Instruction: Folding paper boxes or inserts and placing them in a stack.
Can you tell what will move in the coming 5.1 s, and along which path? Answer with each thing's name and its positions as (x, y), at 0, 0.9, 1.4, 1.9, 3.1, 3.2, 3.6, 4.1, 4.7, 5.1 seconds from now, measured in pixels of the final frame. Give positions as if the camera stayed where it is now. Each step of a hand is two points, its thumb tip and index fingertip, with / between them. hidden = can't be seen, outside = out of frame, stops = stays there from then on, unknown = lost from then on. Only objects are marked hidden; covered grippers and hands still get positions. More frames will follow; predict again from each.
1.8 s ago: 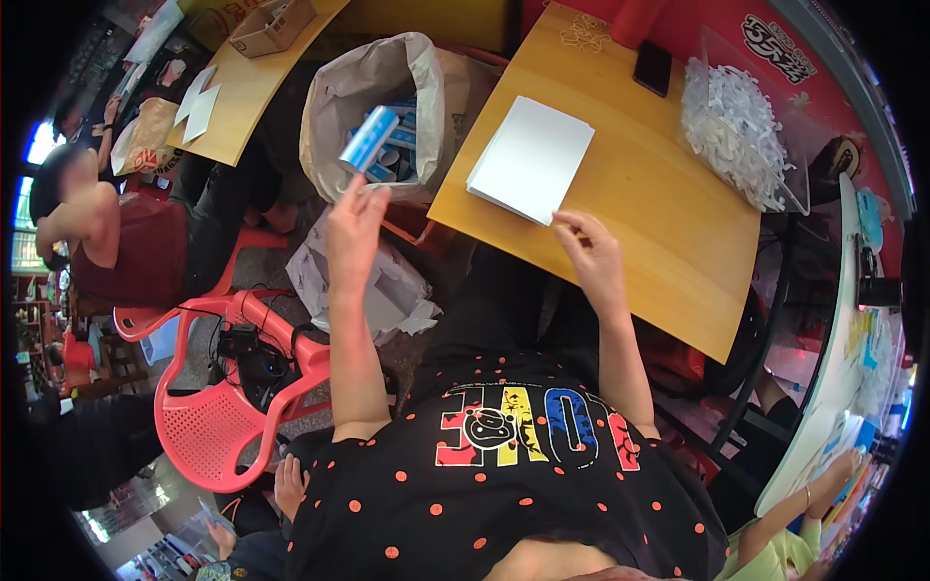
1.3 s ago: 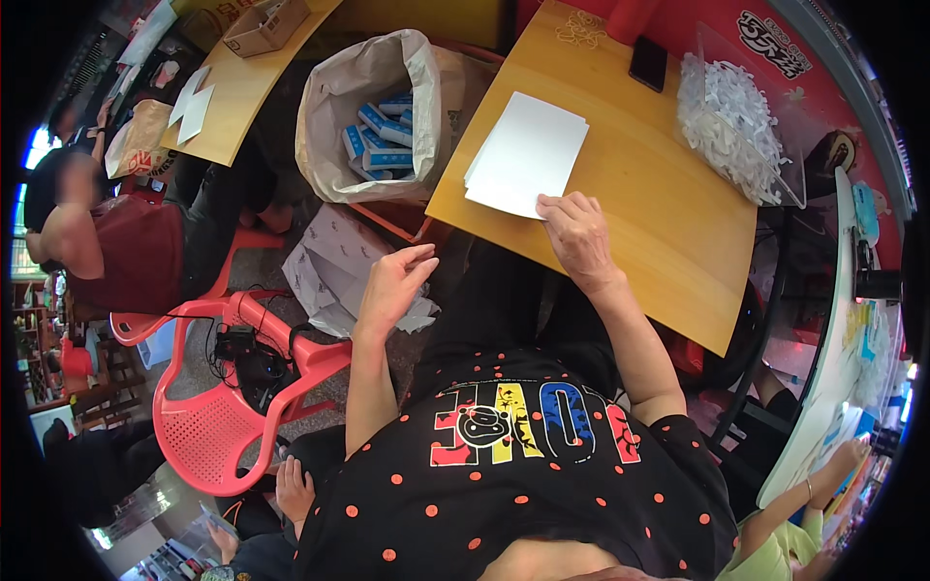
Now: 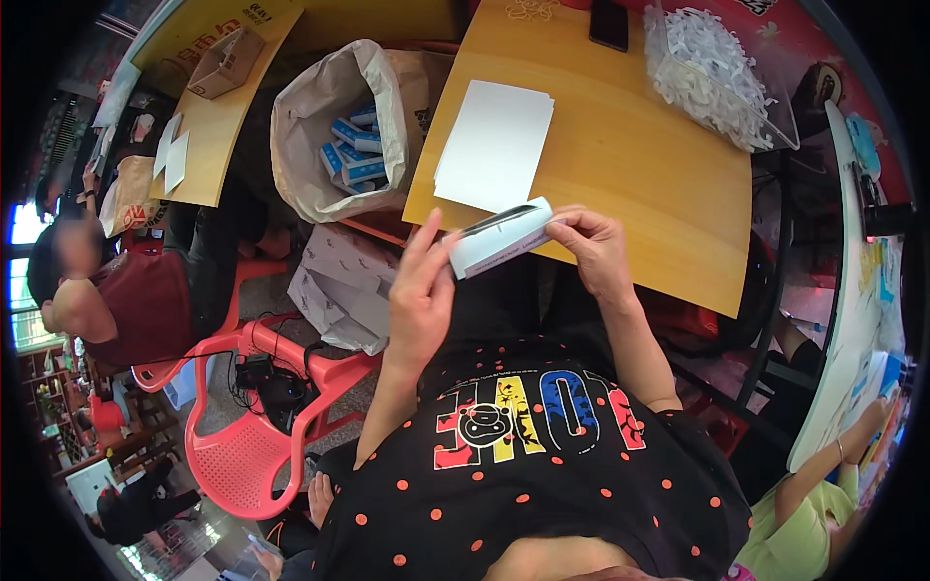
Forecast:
blue and white paper umbrella sleeve: (501, 238) (500, 241) (502, 245) (504, 244) (499, 241) (495, 241) (486, 238) (479, 224) stops
left hand: (445, 269)/(456, 237) (475, 272)/(481, 261) (469, 265)/(483, 258) (477, 261)/(495, 252) (486, 256)/(496, 244) (483, 256)/(492, 243) (479, 263)/(484, 248) (479, 252)/(480, 235) (480, 259)/(479, 242) (486, 260)/(480, 247)
right hand: (552, 227)/(546, 225) (544, 237)/(555, 233) (544, 239)/(548, 236) (547, 236)/(550, 233) (537, 240)/(535, 228) (542, 238)/(542, 222) (544, 244)/(543, 237) (536, 232)/(537, 223) (537, 226)/(541, 219) (544, 219)/(543, 218)

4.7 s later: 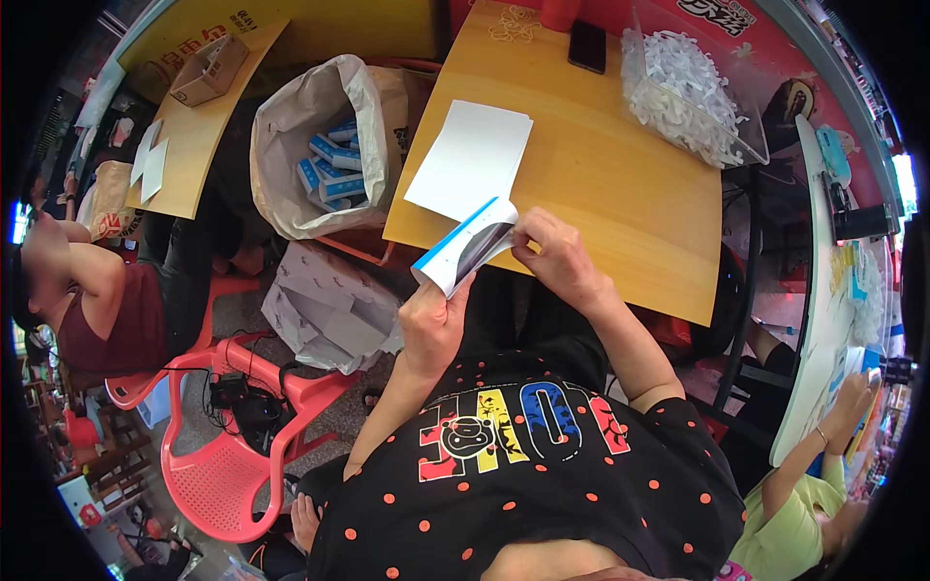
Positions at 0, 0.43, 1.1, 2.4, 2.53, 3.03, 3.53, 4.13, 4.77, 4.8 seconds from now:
blue and white paper umbrella sleeve: (465, 245) (466, 247) (465, 256) (419, 234) (410, 236) (433, 228) (439, 236) (459, 240) (290, 189) (286, 174)
left hand: (462, 276)/(461, 260) (468, 278)/(462, 265) (464, 286)/(459, 272) (393, 252)/(406, 240) (386, 249)/(400, 237) (410, 240)/(424, 229) (422, 247)/(435, 235) (442, 249)/(449, 246) (283, 220)/(290, 205) (276, 204)/(279, 188)
right hand: (516, 244)/(521, 237) (524, 237)/(522, 237) (523, 257)/(524, 260) (724, 78)/(737, 82) (684, 85)/(690, 79) (490, 219)/(496, 216) (495, 222)/(494, 216) (495, 230)/(486, 232) (551, 189)/(528, 192) (540, 192)/(520, 194)

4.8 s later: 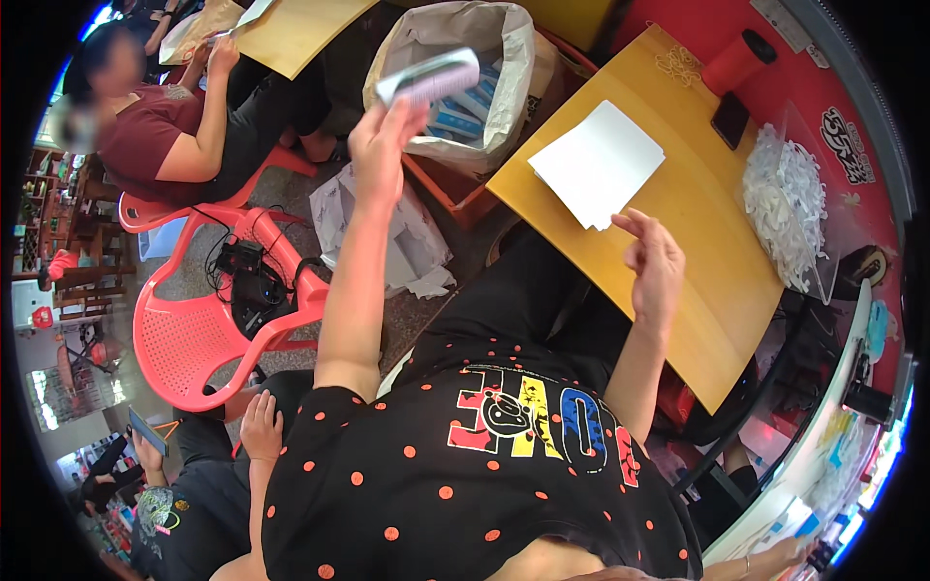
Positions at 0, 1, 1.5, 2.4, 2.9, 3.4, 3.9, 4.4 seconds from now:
blue and white paper umbrella sleeve: (596, 163) (537, 240) (557, 260) (570, 234) (566, 234) (563, 233) (554, 230) (552, 229)
left hand: (405, 100)/(410, 88) (513, 230)/(523, 197) (537, 280)/(558, 274) (539, 249)/(553, 238) (537, 246)/(549, 236) (538, 241)/(552, 233) (533, 244)/(545, 235) (541, 251)/(547, 244)
right hand: (651, 222)/(629, 214) (586, 300)/(582, 290) (603, 248)/(596, 246) (614, 246)/(619, 247) (611, 242)/(617, 239) (607, 237)/(608, 233) (605, 253)/(613, 244) (599, 252)/(605, 249)

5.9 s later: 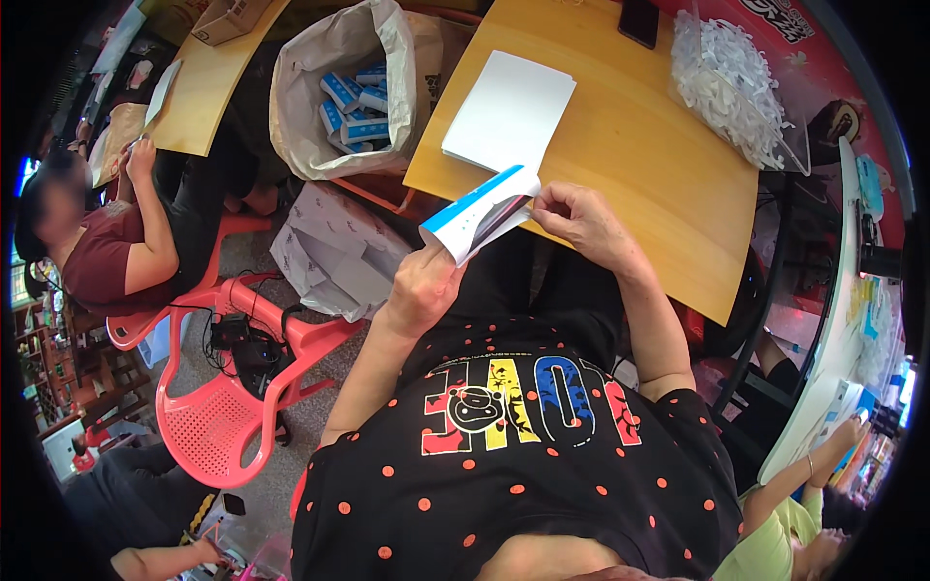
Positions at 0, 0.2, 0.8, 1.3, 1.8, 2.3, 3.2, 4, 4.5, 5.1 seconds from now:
blue and white paper umbrella sleeve: (480, 212) (475, 206) (469, 199) (472, 176) (497, 173) (500, 186) (502, 190) (506, 186) (382, 164) (329, 93)
white adhesive backing strip: hidden (507, 245) (479, 334) hidden hidden hidden hidden hidden hidden hidden
left hand: (467, 253)/(467, 236) (466, 248)/(465, 228) (456, 244)/(456, 233) (431, 195)/(446, 180) (461, 190)/(481, 178) (464, 203)/(483, 191) (506, 196)/(489, 188) (483, 198)/(482, 203) (332, 195)/(348, 187) (377, 178)/(380, 167)
right hand: (539, 216)/(544, 219) (535, 265)/(537, 263) (514, 364)/(509, 352) (718, 90)/(715, 76) (557, 180)/(562, 171) (558, 179)/(563, 166) (533, 190)/(545, 193) (560, 176)/(545, 181) (605, 168)/(588, 179) (531, 180)/(527, 165)

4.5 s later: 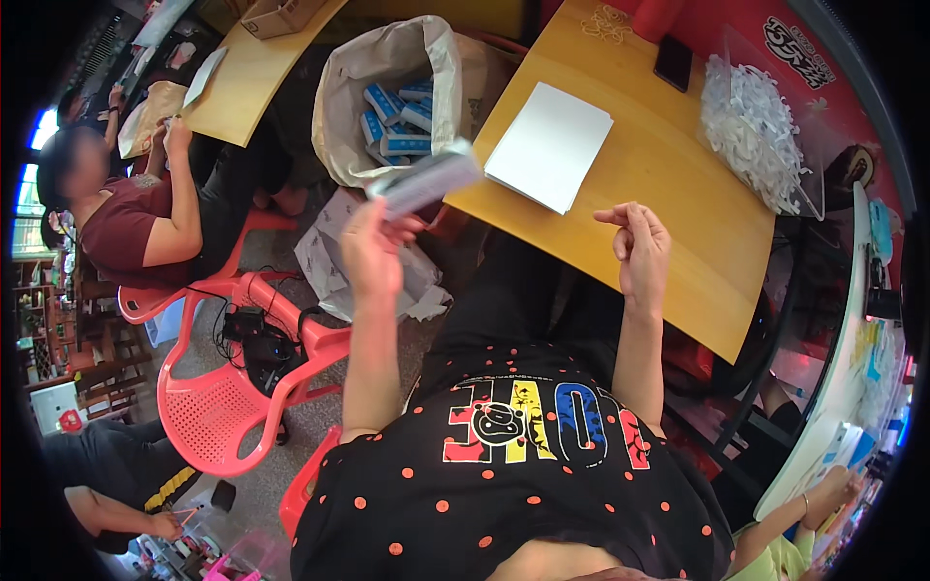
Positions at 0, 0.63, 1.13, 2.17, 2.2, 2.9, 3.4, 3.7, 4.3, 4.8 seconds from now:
blue and white paper umbrella sleeve: (424, 179) (375, 103) stops
blue and white paper umbrella sleeve: (549, 145) (550, 142) (503, 240) (538, 242) (541, 241) (538, 235) (535, 236) (536, 238) (531, 245) (533, 249)
left hand: (375, 202)/(390, 196) (416, 192)/(418, 182) (464, 194)/(496, 190) (505, 265)/(519, 258) (507, 267)/(521, 260) (513, 253)/(523, 242) (510, 246)/(521, 239) (509, 243)/(520, 241) (504, 247)/(516, 246) (505, 247)/(522, 249)
right hand: (635, 204)/(618, 213) (565, 210)/(563, 195) (567, 279)/(558, 265) (594, 245)/(590, 241) (593, 243)/(590, 241) (588, 241)/(596, 239) (582, 244)/(583, 237) (579, 242)/(577, 237) (567, 249)/(563, 245) (568, 250)/(565, 247)

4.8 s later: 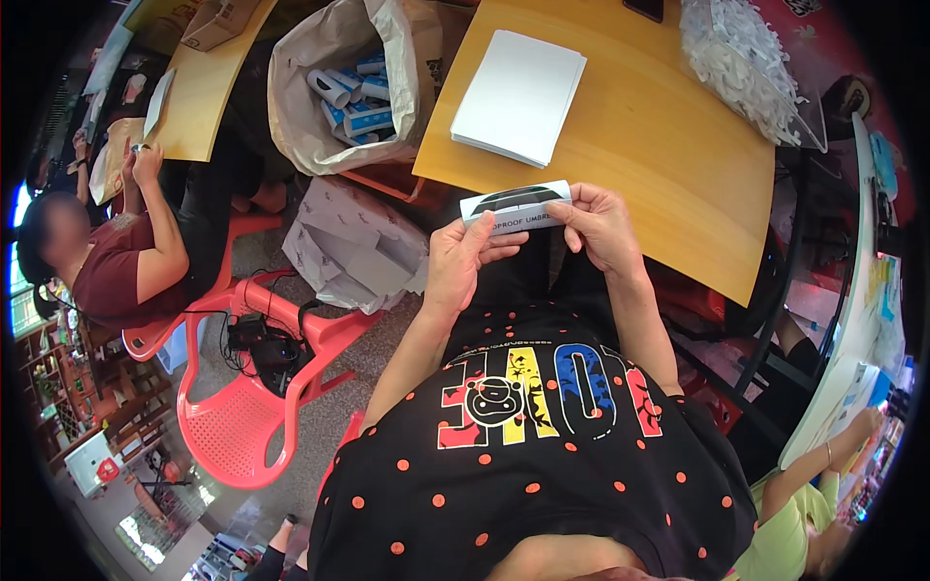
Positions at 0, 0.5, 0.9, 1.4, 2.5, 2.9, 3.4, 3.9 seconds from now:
blue and white paper umbrella sleeve: (516, 209) (517, 207) (503, 202) (506, 191) (507, 186) (506, 193) (499, 193) (508, 194)
left hand: (485, 213)/(504, 212) (498, 220)/(510, 212) (487, 216)/(499, 208) (502, 217)/(504, 200) (502, 217)/(501, 202) (504, 223)/(500, 208) stops
right hand: (553, 206)/(551, 203) (552, 204)/(553, 201) (565, 208)/(570, 189) (566, 203)/(568, 198) (576, 175)/(574, 174) (561, 197)/(564, 199) (580, 203)/(580, 202) (561, 205)/(560, 204)

